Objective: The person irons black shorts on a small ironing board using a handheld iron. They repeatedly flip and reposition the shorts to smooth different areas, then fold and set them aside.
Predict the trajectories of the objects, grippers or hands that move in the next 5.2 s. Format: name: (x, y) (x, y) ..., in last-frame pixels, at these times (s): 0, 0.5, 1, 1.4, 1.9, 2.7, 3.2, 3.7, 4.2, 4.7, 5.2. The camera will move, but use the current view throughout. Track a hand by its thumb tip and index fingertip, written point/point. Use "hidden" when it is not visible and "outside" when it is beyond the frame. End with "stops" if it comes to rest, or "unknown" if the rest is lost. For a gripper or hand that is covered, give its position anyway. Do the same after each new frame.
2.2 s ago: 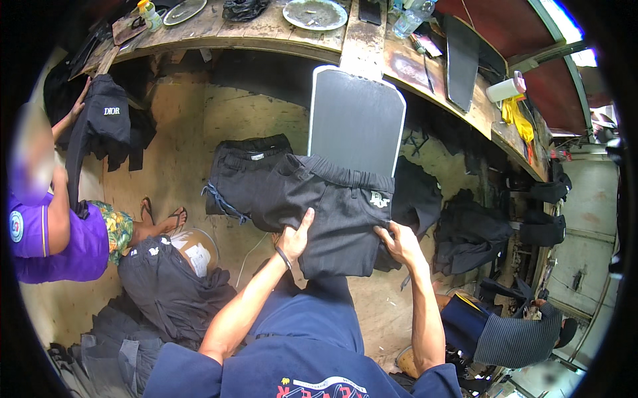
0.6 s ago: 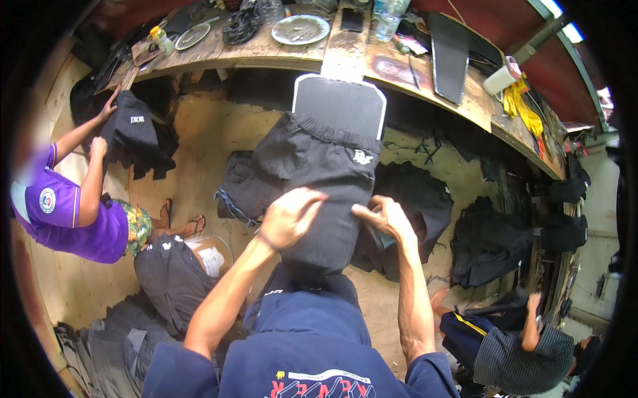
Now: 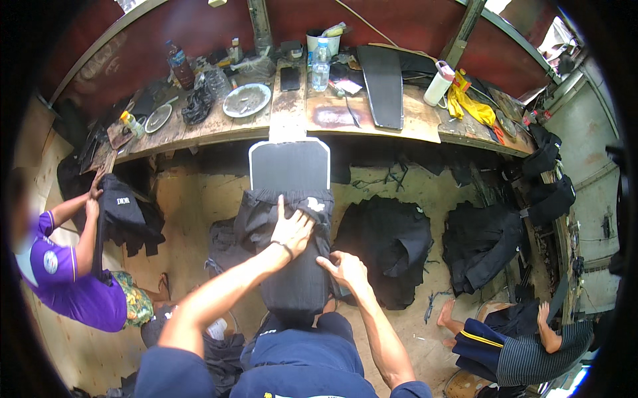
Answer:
black shorts with white logo: (289, 244) (288, 243) (301, 303) (325, 326) (312, 340) (411, 165) (400, 117) stops
black shorts with white logo: (227, 244) (227, 244) (227, 244) (227, 244) (227, 244) (227, 244) (227, 244) (247, 245) (259, 302) (292, 274) (292, 250)
small blue handheld iron: (341, 287) (351, 287) (359, 352) (404, 328) (394, 148) (466, 147) (416, 163) (403, 191) (385, 227) (360, 270) (354, 263)
left hand: (310, 230)/(312, 216) (262, 253)/(256, 253) (263, 305)/(282, 306) (322, 340)/(325, 338) (330, 360)/(316, 359) (400, 250)/(384, 229) (259, 274)/(254, 270) (260, 252)/(249, 236) (304, 337)/(303, 331) (285, 232)/(265, 229) (322, 258)/(315, 224)
right hand: (317, 261)/(332, 257) (321, 264)/(337, 268) (332, 335)/(352, 341) (378, 314)/(377, 310) (390, 123)/(402, 128) (452, 154)/(456, 137) (396, 144)/(404, 128) (383, 309)/(393, 299) (340, 342)/(341, 327) (333, 249)/(344, 241) (334, 264)/(339, 261)

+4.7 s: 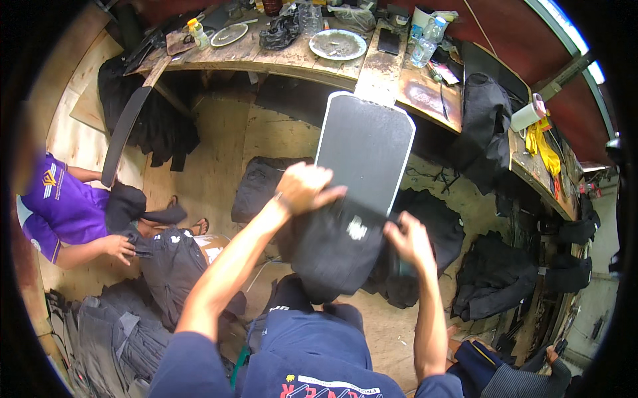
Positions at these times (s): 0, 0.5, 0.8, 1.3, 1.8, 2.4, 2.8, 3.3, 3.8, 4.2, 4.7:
black shorts with white logo: (334, 244) (340, 219) (344, 205) (343, 213) (343, 201) (337, 226) (337, 223) (346, 201) (344, 211) (345, 202) (339, 204)
small blue handheld iron: (401, 264) (396, 253) (393, 248) (380, 272) (399, 239) (396, 260) (393, 260) (388, 260) (384, 259) (333, 264) (335, 213)
left hand: (344, 197)/(324, 186) (367, 236)/(373, 198) (382, 201)/(385, 165) (368, 184)/(367, 167) (321, 189)/(311, 195) (309, 251)/(313, 250) (313, 208)/(313, 210) (324, 172)/(306, 188) (372, 195)/(366, 176) (377, 180)/(381, 161) (383, 183)/(371, 165)
right hand: (383, 232)/(395, 228) (375, 246)/(379, 244) (390, 211)/(391, 214) (363, 237)/(378, 249) (377, 202)/(391, 215) (376, 244)/(391, 245) (384, 228)/(388, 227) (394, 195)/(403, 208) (373, 233)/(391, 242) (316, 266)/(327, 249) (331, 229)/(335, 197)

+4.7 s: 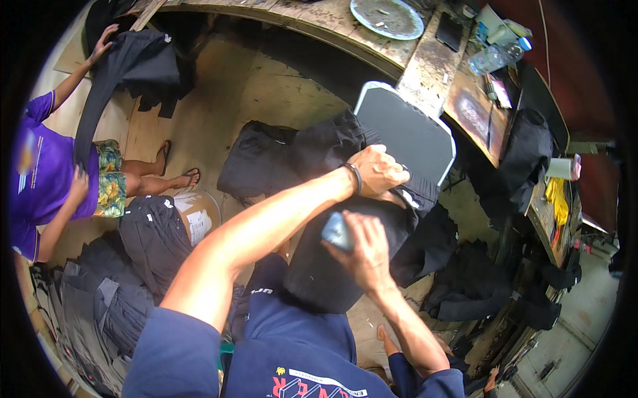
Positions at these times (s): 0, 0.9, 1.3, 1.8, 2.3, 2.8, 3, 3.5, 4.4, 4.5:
black shorts with white logo: (344, 214) (341, 219) (351, 222) (347, 218) (355, 218) (344, 218) (335, 228) (355, 264) (374, 207) (373, 211)
small blue handheld iron: (339, 232) (362, 226) (345, 260) (343, 249) (316, 287) (419, 196) (390, 227) (365, 263) (323, 250) (320, 245)
left hand: (400, 205)/(393, 180) (399, 197)/(390, 173) (401, 199)/(385, 171) (404, 200)/(391, 170) (408, 202)/(397, 171) (301, 283)/(285, 273) (289, 301)/(282, 294) (317, 265)/(290, 228) (407, 195)/(426, 141) (408, 194)/(423, 139)
right hand: (330, 246)/(344, 215) (335, 274)/(346, 244) (334, 289)/(350, 260) (328, 285)/(338, 254) (318, 290)/(331, 262) (393, 202)/(424, 189) (363, 239)/(397, 223) (327, 258)/(371, 247) (316, 266)/(328, 237) (316, 269)/(325, 239)

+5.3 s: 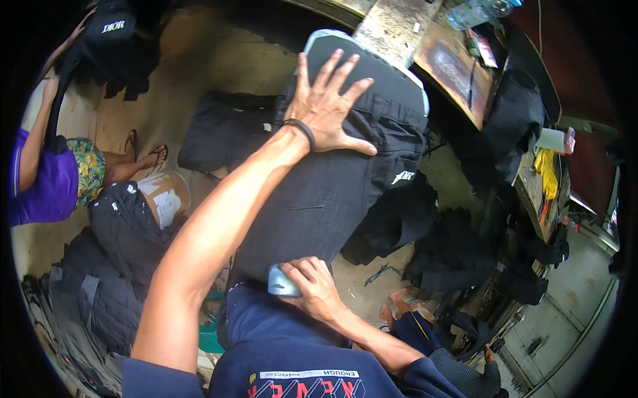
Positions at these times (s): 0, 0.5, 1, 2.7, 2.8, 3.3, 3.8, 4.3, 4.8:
black shorts with white logo: (329, 184) (329, 182) (332, 178) (275, 244) (294, 213) (321, 176) (315, 179) (315, 183) (304, 188)
small blue handheld iron: (284, 282) (322, 239) (298, 272) (307, 289) (350, 253) (258, 241) (255, 239) (268, 243) (252, 276)
left hand: (370, 151)/(371, 80) (365, 152)/(369, 75) (368, 153)/(370, 78) (268, 269)/(282, 229) (305, 224)/(326, 169) (352, 194)/(406, 146) (358, 192)/(403, 142) (360, 187)/(402, 139) (359, 215)/(347, 176)
right hand: (288, 282)/(286, 247) (313, 265)/(325, 233) (299, 279)/(307, 250) (301, 284)/(327, 262) (356, 242)/(358, 224) (256, 243)/(283, 216) (251, 237)/(271, 212) (257, 260)/(276, 235) (253, 280)/(260, 254)

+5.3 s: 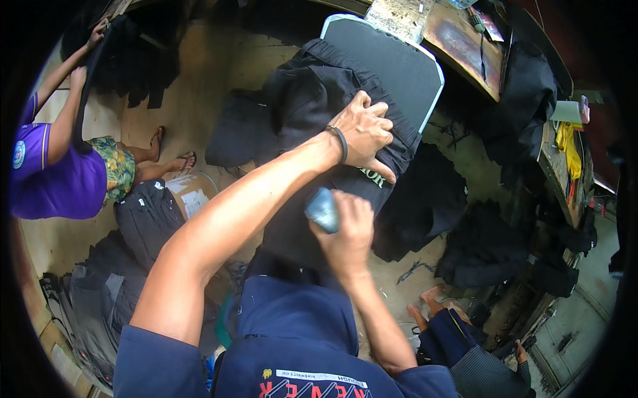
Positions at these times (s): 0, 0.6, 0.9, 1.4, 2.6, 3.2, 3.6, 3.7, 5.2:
black shorts with white logo: (329, 164) (329, 169) (330, 161) (340, 166) (343, 205) (333, 178) (334, 173) (335, 177) (336, 170)
small blue handheld iron: (322, 211) (339, 229) (358, 184) (334, 275) (288, 233) (371, 127) (399, 151) (397, 173) (406, 140)
left hand: (388, 183)/(371, 143) (387, 180)/(374, 140) (389, 178)/(422, 118) (372, 142)/(353, 92) (260, 165)/(258, 152) (307, 109)/(312, 104) (319, 122)/(299, 102) (309, 148)/(294, 136) (345, 153)/(325, 121)
right hand: (306, 246)/(319, 213) (323, 259)/(338, 230) (334, 213)/(359, 189) (316, 275)/(337, 269) (255, 250)/(290, 202) (340, 138)/(387, 122) (365, 154)/(413, 139) (364, 169)/(410, 158) (380, 136)/(419, 134)

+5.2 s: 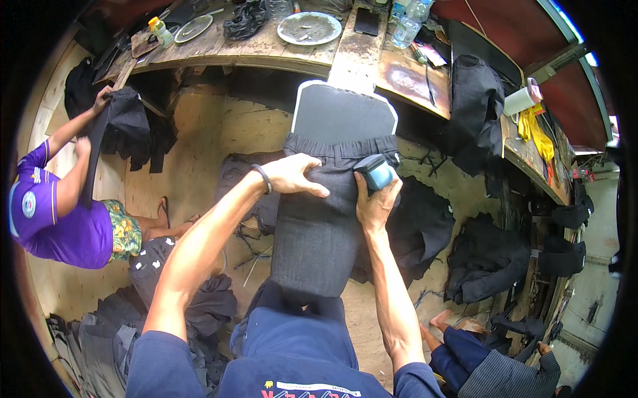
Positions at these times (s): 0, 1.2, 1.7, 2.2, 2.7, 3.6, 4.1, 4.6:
black shorts with white logo: (324, 209) (340, 213) (335, 217) (331, 217) (344, 219) (315, 308) (405, 241) (430, 229)
small blue handheld iron: (376, 173) (309, 239) (302, 291) (334, 234) (302, 281) (340, 340) (430, 279) (353, 346)
left hand: (328, 193)/(310, 171) (347, 185)/(326, 119) (343, 184)/(323, 121) (341, 183)/(322, 122) (348, 183)/(328, 121) (292, 324)/(293, 294) (408, 232)/(410, 197) (270, 223)/(264, 209)
right hand: (355, 175)/(385, 166) (312, 256)/(316, 226) (305, 292)/(305, 259) (322, 261)/(340, 235) (300, 285)/(317, 264) (333, 341)/(350, 315) (428, 273)/(448, 273) (349, 333)/(359, 331)

